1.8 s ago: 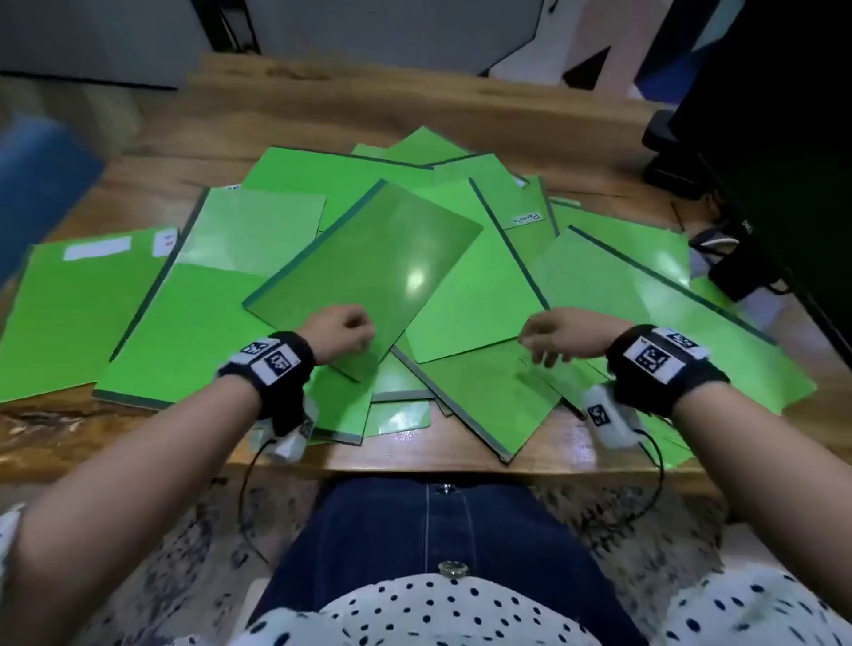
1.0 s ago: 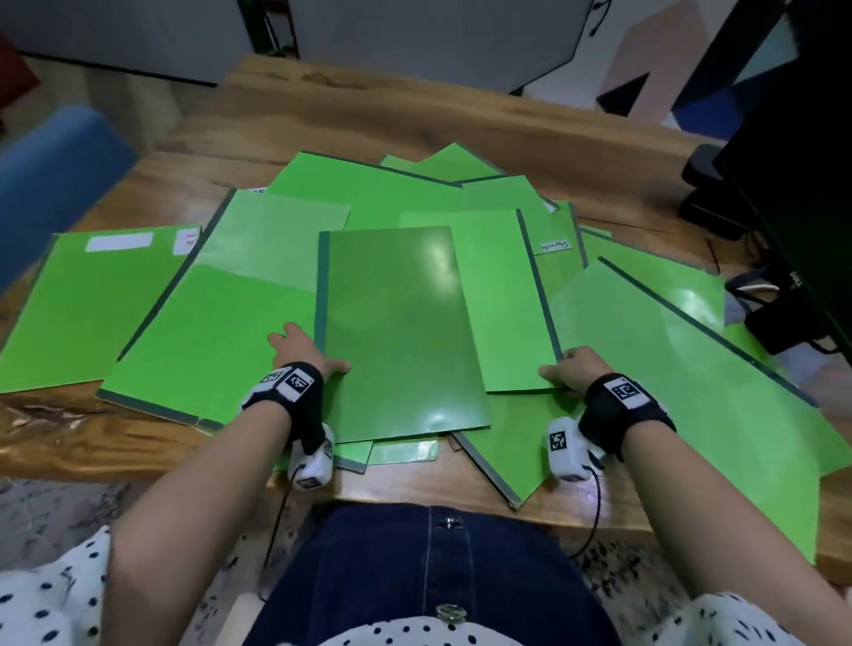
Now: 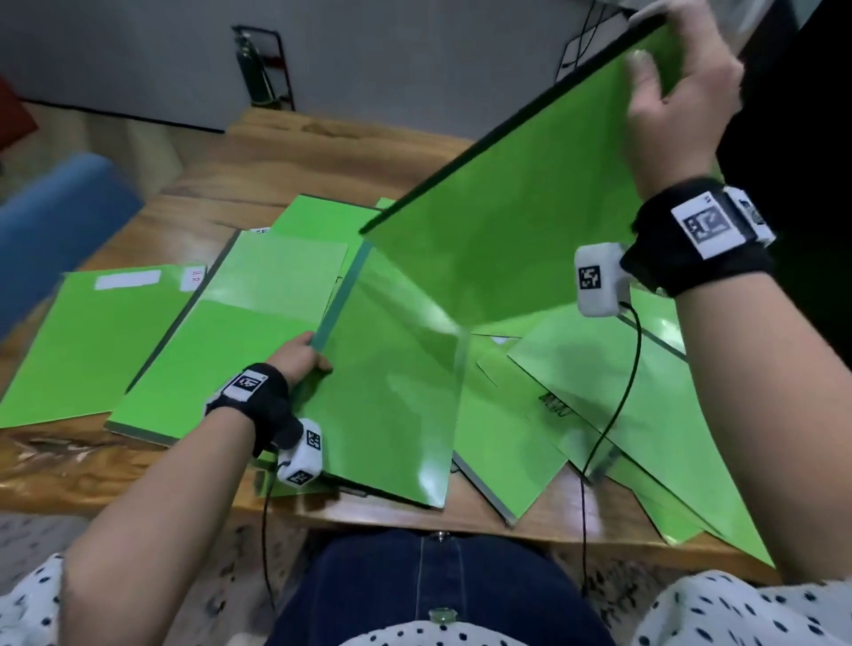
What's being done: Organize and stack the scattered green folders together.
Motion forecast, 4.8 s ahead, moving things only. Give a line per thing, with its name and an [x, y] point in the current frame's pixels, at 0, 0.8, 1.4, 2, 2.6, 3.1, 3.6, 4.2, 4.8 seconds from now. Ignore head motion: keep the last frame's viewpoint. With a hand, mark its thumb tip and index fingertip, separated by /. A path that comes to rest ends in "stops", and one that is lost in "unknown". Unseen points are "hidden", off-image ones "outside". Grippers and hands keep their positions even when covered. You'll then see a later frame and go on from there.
dark green folder with teal spine: [386, 386] [416, 217] [322, 260] [328, 274] [309, 312] [270, 293] [94, 253] [117, 306] [196, 275]
bright green folder with grey spine: [532, 206] [444, 360] [382, 363] [383, 384] [383, 380] [360, 348] [219, 324] [207, 361] [282, 342]
pale green folder with dark spine: [639, 406] [639, 406] [573, 373] [564, 376] [570, 301] [582, 222] [304, 220] [300, 399] [378, 342]
plain green folder with grey spine: [213, 362] [213, 362] [213, 362] [213, 362] [213, 362] [213, 362] [213, 362] [278, 395] [352, 432]
left hand: [322, 369]/[331, 349] [386, 319]/[375, 295] [321, 344]/[312, 336] [321, 360]/[310, 358] [320, 362]/[303, 367] [293, 347]/[285, 351] [132, 323]/[124, 329] [143, 361]/[132, 373] [218, 326]/[216, 340]
right hand: [643, 47]/[640, 13] [544, 237]/[566, 206] [516, 417]/[527, 384] [592, 418]/[674, 423] [659, 298]/[636, 307] [598, 237]/[621, 247] [460, 168]/[479, 153] [363, 352]/[395, 338] [448, 289]/[486, 283]

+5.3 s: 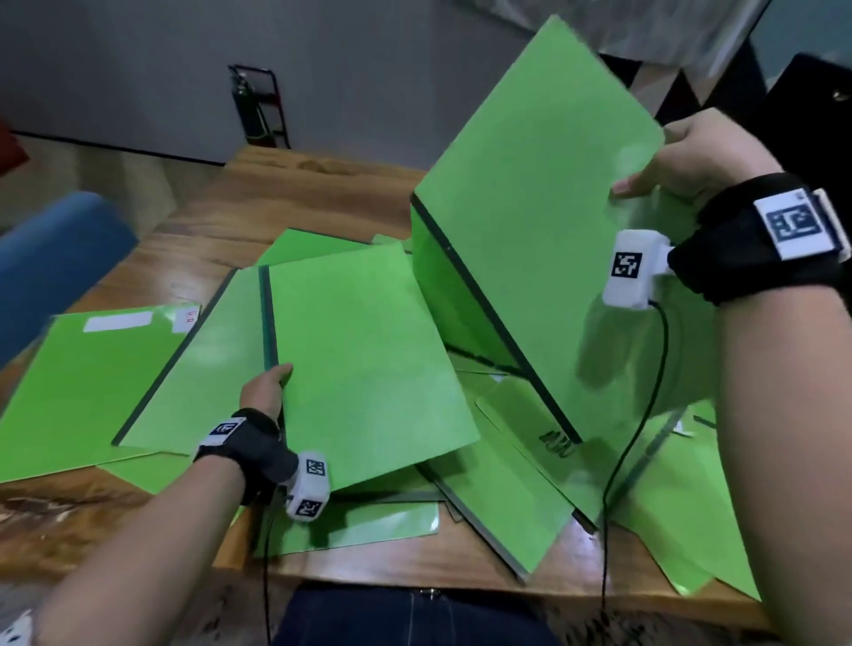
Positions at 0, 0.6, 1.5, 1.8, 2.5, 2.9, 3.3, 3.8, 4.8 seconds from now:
bright green folder with grey spine: [366, 362] [353, 423] [348, 419] [343, 374] hidden hidden hidden hidden hidden
pale green folder with dark spine: [566, 240] [510, 451] [472, 438] [452, 447] [418, 409] [426, 376] [470, 367] [496, 309] [536, 271]
plain green folder with grey spine: [455, 309] [401, 372] [400, 310] [401, 316] hidden hidden hidden hidden hidden
pale green folder with grey spine: [206, 373] [206, 373] [206, 373] [206, 373] [206, 373] [206, 373] [238, 356] [322, 395] [383, 302]
left hand: [293, 367]/[286, 380] [321, 413]/[307, 422] [319, 424]/[301, 419] [348, 394]/[302, 404] [383, 394]/[336, 387] [380, 374]/[350, 359] [331, 399]/[287, 377] [366, 421]/[342, 379] [323, 299]/[305, 284]
right hand: [606, 186]/[635, 171] [542, 400]/[562, 397] [505, 391]/[534, 369] [499, 412]/[526, 399] [481, 402]/[482, 381] [468, 376]/[482, 379] [499, 329]/[537, 323] [514, 272]/[541, 273] [562, 252]/[592, 256]

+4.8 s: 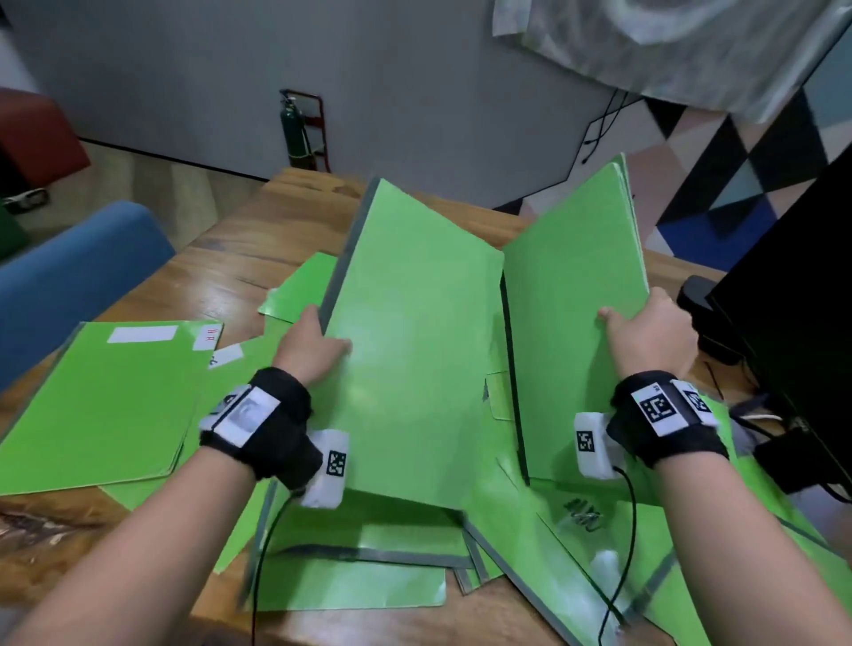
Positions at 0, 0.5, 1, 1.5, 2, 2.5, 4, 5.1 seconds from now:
pale green folder with dark spine: [572, 326] [559, 346] [563, 386] [559, 382] [555, 370] [561, 372] [538, 365] [544, 477]
pale green folder with grey spine: [406, 349] [442, 470] [443, 457] [443, 457] [443, 457] [443, 457] hidden [514, 311]
vivid green folder with grey spine: [301, 289] [301, 289] [373, 307] [366, 332] [370, 335] [354, 321] [410, 503] [420, 403]
left hand: [344, 338]/[327, 321] [374, 426]/[362, 411] [405, 348]/[380, 335] [390, 338]/[386, 325] [398, 353]/[407, 303] [412, 314]/[411, 275] [373, 438]/[335, 429] [389, 363]/[365, 338]
right hand: [603, 310]/[637, 317] [587, 317]/[616, 316] [585, 341]/[617, 334] [581, 338]/[612, 332] [587, 336]/[611, 331] [595, 337]/[616, 330] [576, 341]/[604, 347] [552, 417]/[581, 434]

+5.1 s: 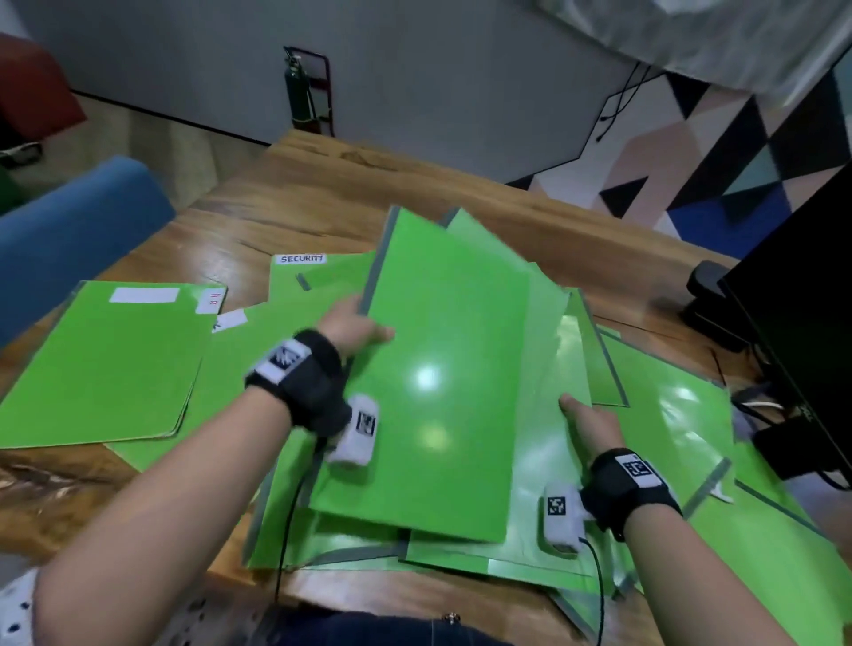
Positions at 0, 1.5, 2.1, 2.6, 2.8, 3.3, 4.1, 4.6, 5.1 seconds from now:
vivid green folder with grey spine: [433, 373] [495, 461] [583, 364] [564, 390] [568, 393] [578, 347] [572, 370] [558, 368] [547, 365]
green folder labelled Permit: [444, 302] [444, 302] [444, 302] [438, 273] [439, 281] [422, 358] [407, 415] [419, 460] [419, 460]
glossy green folder with grey spine: [329, 404] [329, 404] [329, 404] [329, 404] [329, 404] [329, 404] [329, 404] [317, 444] [319, 364]
left hand: [398, 333]/[374, 308] [436, 410]/[414, 425] [429, 355]/[408, 358] [432, 361]/[408, 363] [431, 350]/[410, 353] [390, 478]/[379, 508] [375, 434]/[319, 384] [327, 456]/[297, 461] [268, 280]/[285, 267]
right hand: [557, 395]/[585, 413] [528, 406]/[581, 420] [597, 309]/[647, 321] [582, 333]/[628, 338] [582, 334]/[630, 339] [588, 294]/[632, 287] [580, 315]/[625, 310] [561, 312]/[606, 304] [560, 310]/[599, 301]

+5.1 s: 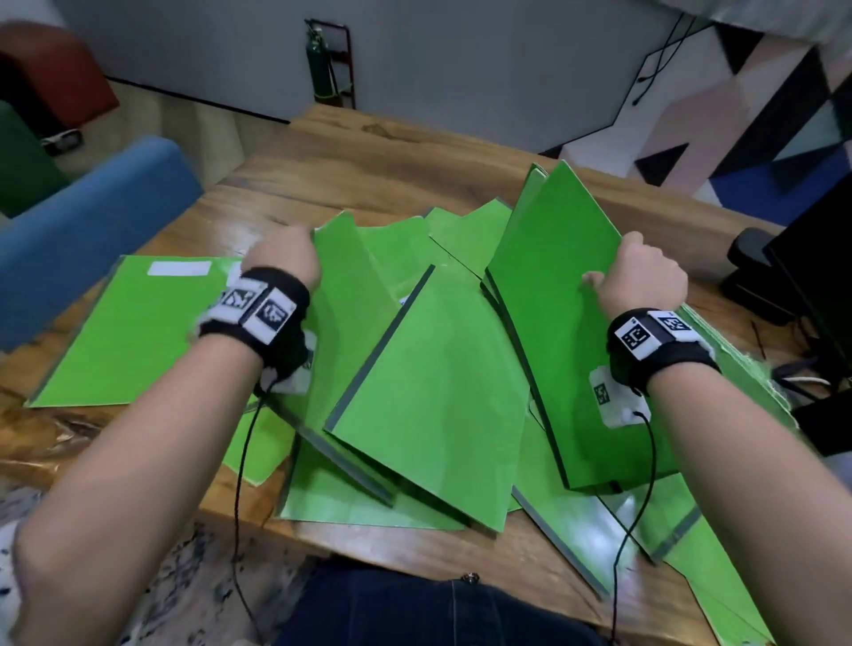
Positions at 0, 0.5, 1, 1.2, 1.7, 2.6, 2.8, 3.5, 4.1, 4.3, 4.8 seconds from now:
vivid green folder with grey spine: [572, 333] [583, 337] [582, 335] [582, 336] [580, 336] [523, 434] [558, 457] hidden hidden hidden hidden
green folder labelled Permit: [433, 400] [433, 400] [433, 400] [433, 400] [454, 299] [525, 147] [538, 244] [535, 303] [537, 302] [531, 295] [522, 291]
glossy green folder with grey spine: [343, 326] [433, 227] [430, 400] [429, 393] [449, 419] [439, 244] [476, 340] [514, 413] [516, 418] [514, 418] [522, 409]
green folder labelled IT: [399, 253] [399, 253] [399, 253] [399, 253] [399, 253] [399, 253] [399, 253] [399, 253] [421, 300] [412, 299] [403, 318]
left hand: [293, 246]/[309, 234] [453, 149]/[508, 154] [404, 328]/[366, 279] [374, 390]/[322, 363] [403, 416]/[362, 402] [391, 247]/[364, 211] [406, 343]/[389, 319] [455, 414]/[426, 380] [417, 368]/[394, 376] [416, 370]/[397, 381] [326, 361]/[299, 367]
right hand: [587, 276]/[629, 266] [595, 277]/[636, 265] [595, 279]/[637, 269] [593, 278]/[634, 268] [595, 278]/[640, 268] [567, 380]/[604, 394] [565, 396]/[603, 408] [547, 381]/[597, 401] [549, 386]/[595, 402] [550, 380]/[594, 394] [558, 372]/[606, 384]

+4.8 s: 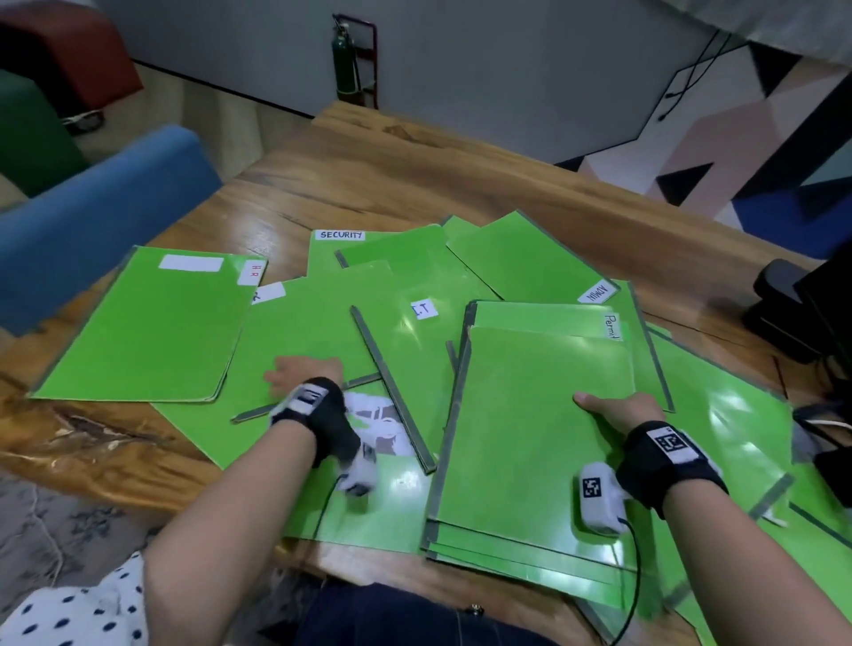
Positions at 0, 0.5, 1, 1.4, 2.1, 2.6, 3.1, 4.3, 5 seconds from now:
green folder labelled Permit: [546, 320] [547, 316] [543, 284] [548, 279] [560, 279] [556, 288] [561, 298] [555, 331] [550, 320]
glossy green folder with grey spine: [535, 440] [541, 433] [549, 413] [550, 409] [554, 415] [557, 444] [553, 449] hidden hidden
green folder labelled IT: [419, 340] [413, 337] [413, 337] [413, 337] [413, 337] [413, 337] [413, 337] [413, 337] [418, 291]
green folder labelled H.R: [306, 333] [301, 343] [312, 319] [347, 218] [410, 283] [462, 386] [467, 381] [517, 449] [531, 445]
left hand: [334, 371]/[306, 374] [305, 396]/[269, 397] [324, 369]/[293, 361] [339, 179]/[337, 193] [372, 263]/[316, 256] [410, 382]/[386, 394] [407, 374]/[381, 377] [449, 414]/[416, 390] [415, 360]/[402, 373]
right hand: [573, 400]/[622, 415] [571, 397]/[617, 412] [571, 358]/[617, 373] [571, 353]/[617, 367] [576, 356]/[620, 373] [579, 364]/[622, 380] [585, 374]/[625, 392] [567, 408]/[619, 423] [561, 417]/[605, 436]

